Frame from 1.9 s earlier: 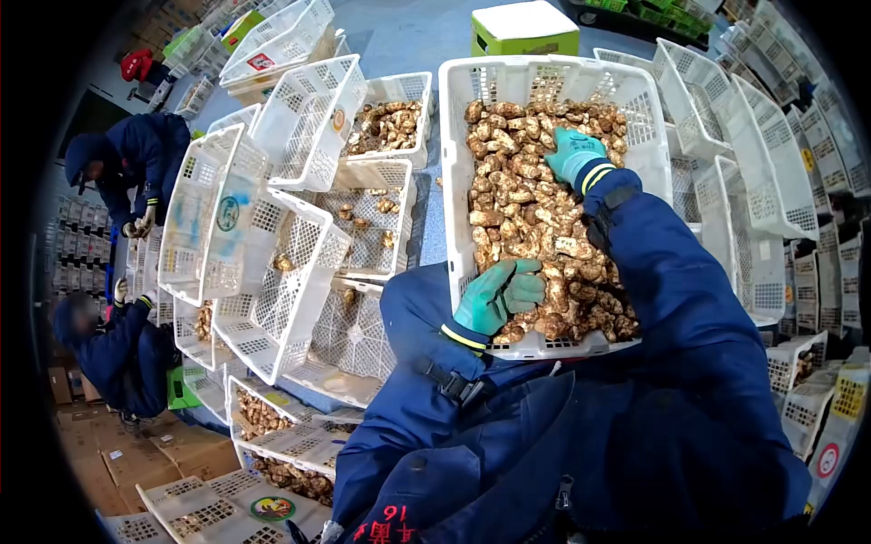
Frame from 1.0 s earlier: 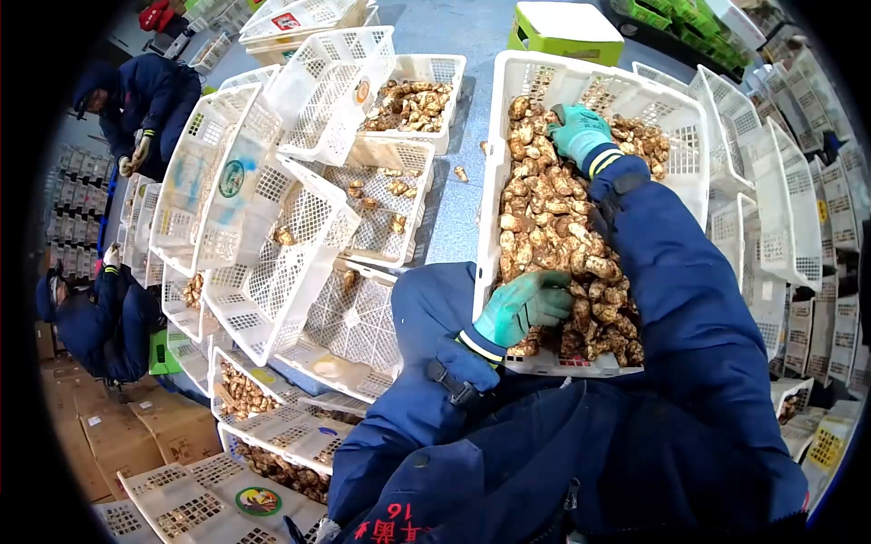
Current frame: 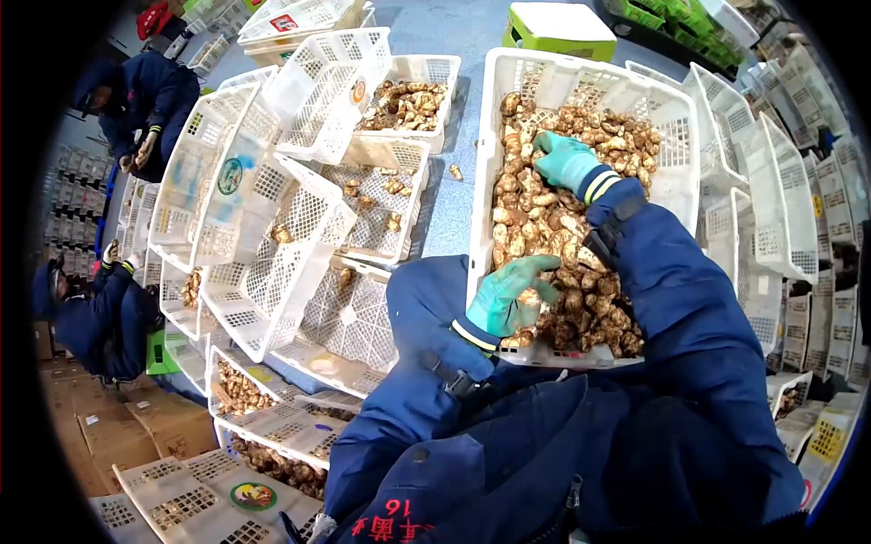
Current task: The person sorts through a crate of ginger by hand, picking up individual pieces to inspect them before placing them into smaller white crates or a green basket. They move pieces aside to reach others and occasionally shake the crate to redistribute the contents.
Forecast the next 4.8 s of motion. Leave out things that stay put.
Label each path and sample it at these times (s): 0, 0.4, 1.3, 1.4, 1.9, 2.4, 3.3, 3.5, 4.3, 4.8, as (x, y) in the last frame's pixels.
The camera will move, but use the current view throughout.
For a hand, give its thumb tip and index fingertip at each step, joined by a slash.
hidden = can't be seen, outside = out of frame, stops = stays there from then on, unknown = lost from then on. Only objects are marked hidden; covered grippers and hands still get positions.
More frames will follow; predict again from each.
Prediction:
stubby brown ginger piece: (528, 299) (511, 300) (520, 307) (529, 309) (523, 310) (517, 313) stops
slender pale ginger piece: hidden (557, 240) (538, 299) (543, 300) (538, 304) (532, 306) (533, 306) (532, 307) (533, 307) (533, 299)
left hand: (530, 277)/(552, 271) (522, 269)/(538, 235) (544, 288)/(558, 270) (540, 279)/(561, 271) (543, 290)/(552, 280) (529, 276)/(547, 284) (533, 277)/(551, 275) (530, 276)/(550, 280) (533, 277)/(551, 281) (523, 270)/(545, 243)
right hand: (540, 159)/(540, 146) (569, 200)/(559, 183) (593, 273)/(592, 247) (591, 276)/(589, 251) (638, 192)/(629, 173) (640, 215)/(625, 207) (607, 175)/(614, 162) (613, 208)/(602, 198) (609, 158)/(611, 140) (573, 287)/(549, 248)

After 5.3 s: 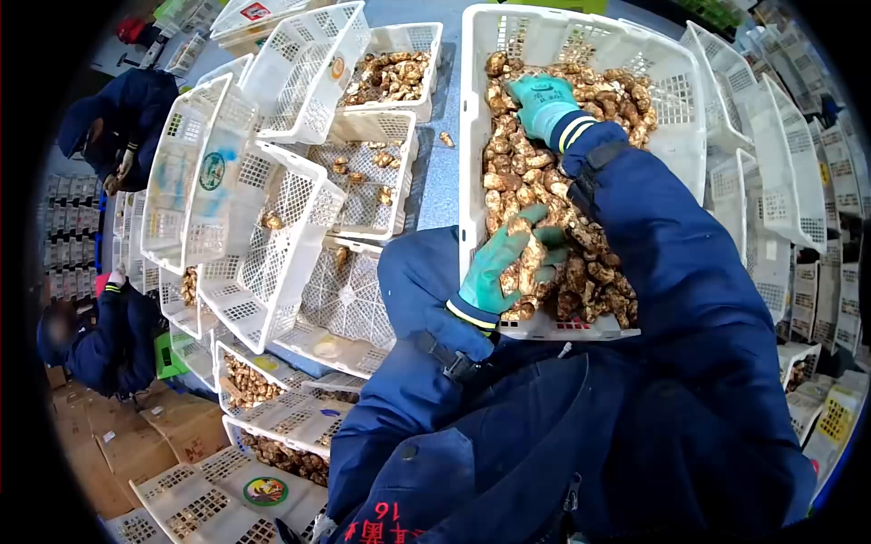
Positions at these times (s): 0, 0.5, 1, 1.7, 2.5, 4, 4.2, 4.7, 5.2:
stubby brown ginger piece: (510, 279) (502, 266) (500, 269) (327, 289) hidden hidden hidden hidden hidden
slender pale ginger piece: (529, 269) (524, 264) (521, 270) (341, 286) hidden hidden hidden hidden hidden
mottled tan ginger piece: (523, 228) (529, 229) (529, 236) (326, 262) hidden hidden hidden hidden hidden
pale tapered ginger piece: hidden (575, 206) (583, 224) (575, 231) (534, 265) (531, 252) (528, 266) (519, 277) (517, 271)
small pale ginger piece: hidden hidden hidden hidden hidden hidden (580, 184) (559, 218) (535, 255)
left hand: (516, 232)/(543, 213) (476, 212)/(539, 204) (476, 214)/(541, 208) (292, 270)/(317, 245) (531, 244)/(552, 239) (524, 239)/(549, 232) (527, 239)/(555, 237) (530, 246)/(551, 231) (518, 237)/(547, 237)
right hand: (532, 111)/(516, 90) (590, 222)/(563, 191) (592, 237)/(564, 215) (586, 220)/(556, 228) (624, 196)/(619, 174) (583, 152)/(591, 142) (573, 186)/(579, 182) (566, 134)/(564, 119) (590, 163)/(570, 143)

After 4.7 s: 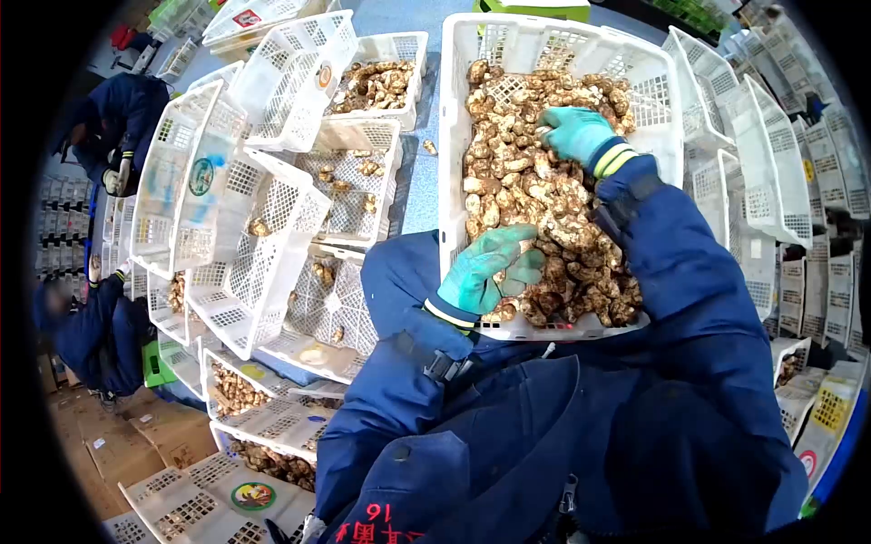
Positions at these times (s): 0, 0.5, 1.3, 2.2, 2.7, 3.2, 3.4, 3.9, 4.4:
pale tapered ginger piece: (498, 276) (496, 271) (500, 278) (494, 270) (493, 254) (466, 253) (456, 252) (570, 266) (713, 384)
small pale ginger piece: (536, 219) (513, 255) (523, 275) (519, 267) (505, 230) (481, 233) (471, 229) (589, 270) (717, 391)
rounded tan ginger piece: hidden hidden (549, 190) (504, 247) (479, 226) (458, 225) (441, 227) (588, 253) (720, 381)
left hand: (508, 245)/(529, 231) (496, 237)/(526, 237) (513, 269)/(535, 251) (492, 224)/(529, 229) (457, 219)/(480, 186) (429, 213)/(470, 189) (404, 218)/(454, 189) (558, 262)/(554, 218) (496, 227)/(512, 221)
right hand: (545, 138)/(543, 124) (568, 165)/(548, 147) (559, 204)/(542, 180) (545, 127)/(533, 126) (533, 202)/(500, 197) (540, 217)/(513, 203) (538, 205)/(548, 162) (578, 247)/(554, 220) (730, 369)/(719, 363)

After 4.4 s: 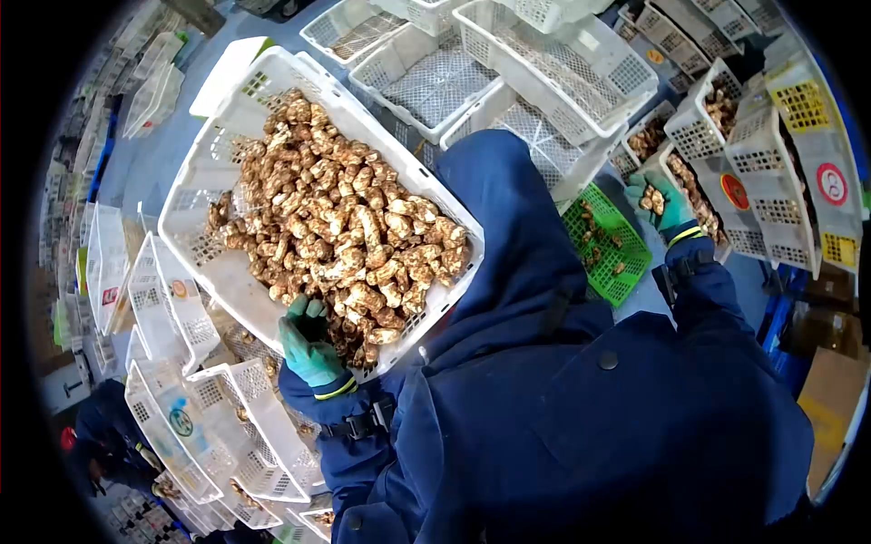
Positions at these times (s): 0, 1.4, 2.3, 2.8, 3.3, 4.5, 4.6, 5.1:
short tan ginger piece: hidden hidden (332, 323) (305, 358) (330, 357) (322, 366) (324, 364) (333, 357)
plump pale ginger piece: hidden hidden (325, 280) (311, 347) hidden (324, 353) (326, 350) (334, 344)
small mottled ginger piece: hidden hidden hidden hidden hidden (312, 341) (314, 336) (329, 327)
thick tan ginger piece: hidden hidden hidden hidden hidden hidden (304, 240) (322, 316)
left hand: (280, 326)/(300, 299) (306, 307)/(345, 287) (289, 315)/(329, 278) (277, 338)/(303, 322) (348, 348)/(318, 313) (290, 331)/(314, 309) (282, 333)/(310, 303) (298, 330)/(321, 299)
right hand: (651, 174)/(634, 179) (354, 193)/(356, 176) (302, 260)/(312, 236) (311, 305)/(276, 285) (337, 203)/(339, 186) (317, 221)/(321, 219) (303, 233)/(301, 227) (348, 277)/(348, 251)

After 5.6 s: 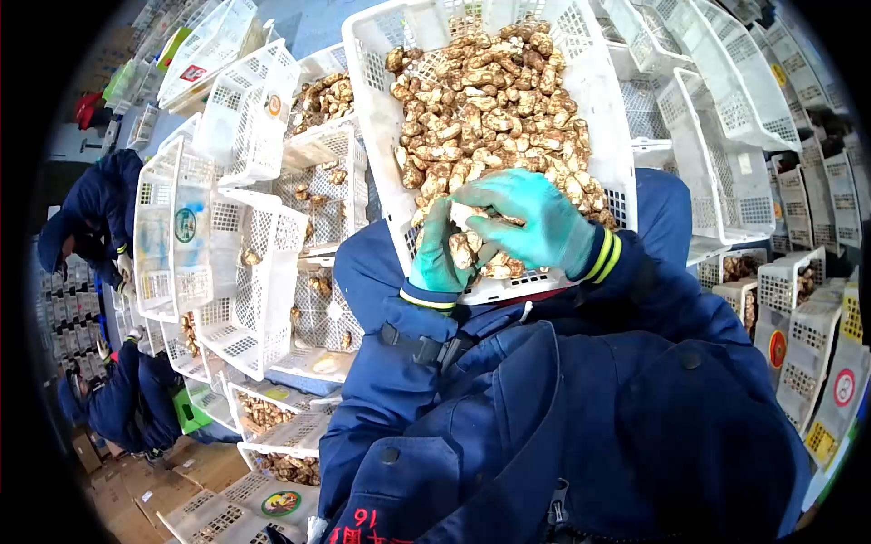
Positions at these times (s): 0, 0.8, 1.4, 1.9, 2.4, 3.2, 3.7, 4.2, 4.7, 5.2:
short tan ginger piece: (460, 253) (449, 266) (444, 260) (449, 267) (453, 260) (475, 233) (490, 217) (526, 211) hidden hidden
thick tan ginger piece: (477, 213) (474, 211) (465, 201) (467, 210) (465, 201) (487, 188) (501, 179) (543, 164) (749, 247) hidden
long pale ginger piece: (467, 215) (459, 234) (437, 225) (444, 238) (440, 226) (454, 196) (476, 195) (493, 164) (729, 231) hidden
thin brown ginger piece: hidden hidden (564, 154) (530, 168) (527, 172) hidden hidden hidden hidden hidden
left hand: (440, 218)/(464, 197) (427, 204)/(486, 191) (416, 198)/(474, 178) (441, 210)/(473, 190) (419, 196)/(471, 180) (437, 198)/(428, 168) (356, 203)/(386, 158) (392, 194)/(425, 164) (403, 193)/(436, 167) (437, 192)/(463, 170)
right hand: (478, 225)/(468, 196) (554, 189)/(559, 173) (565, 144)/(545, 150) (540, 200)/(513, 158) (541, 178)/(516, 158) (472, 176)/(450, 161) (504, 146)/(461, 157) (548, 121)/(485, 124) (768, 231)/(743, 203) (715, 308)/(706, 299)

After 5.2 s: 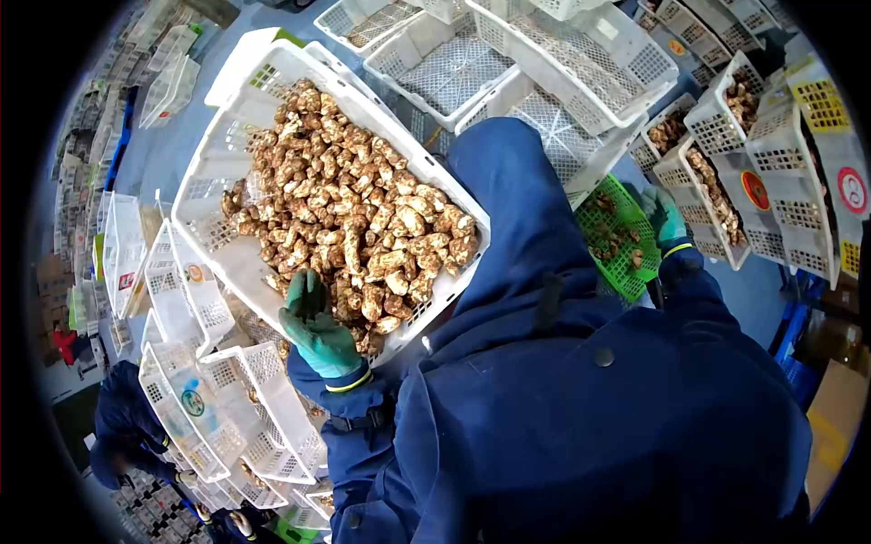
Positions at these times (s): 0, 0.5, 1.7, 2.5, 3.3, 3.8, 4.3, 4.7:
small knobby ginger piece: hidden hidden hidden (349, 325) (340, 344) (311, 341) (342, 347) (363, 338)
long brown-tipped ginger piece: hidden hidden hidden hidden hidden hidden (396, 258) (360, 292)
left hand: (280, 317)/(297, 277) (295, 308)/(328, 272) (332, 307)/(346, 280) (329, 307)/(351, 291) (330, 320)/(335, 300) (286, 327)/(294, 299) (321, 319)/(339, 286) (371, 327)/(361, 288)
right hand: (660, 193)/(647, 189) (606, 108)/(570, 98) (377, 226)/(369, 203) (405, 224)/(397, 213) (380, 238)/(361, 222) (375, 232)/(356, 216) (389, 250)/(373, 244) (348, 260)/(329, 250)

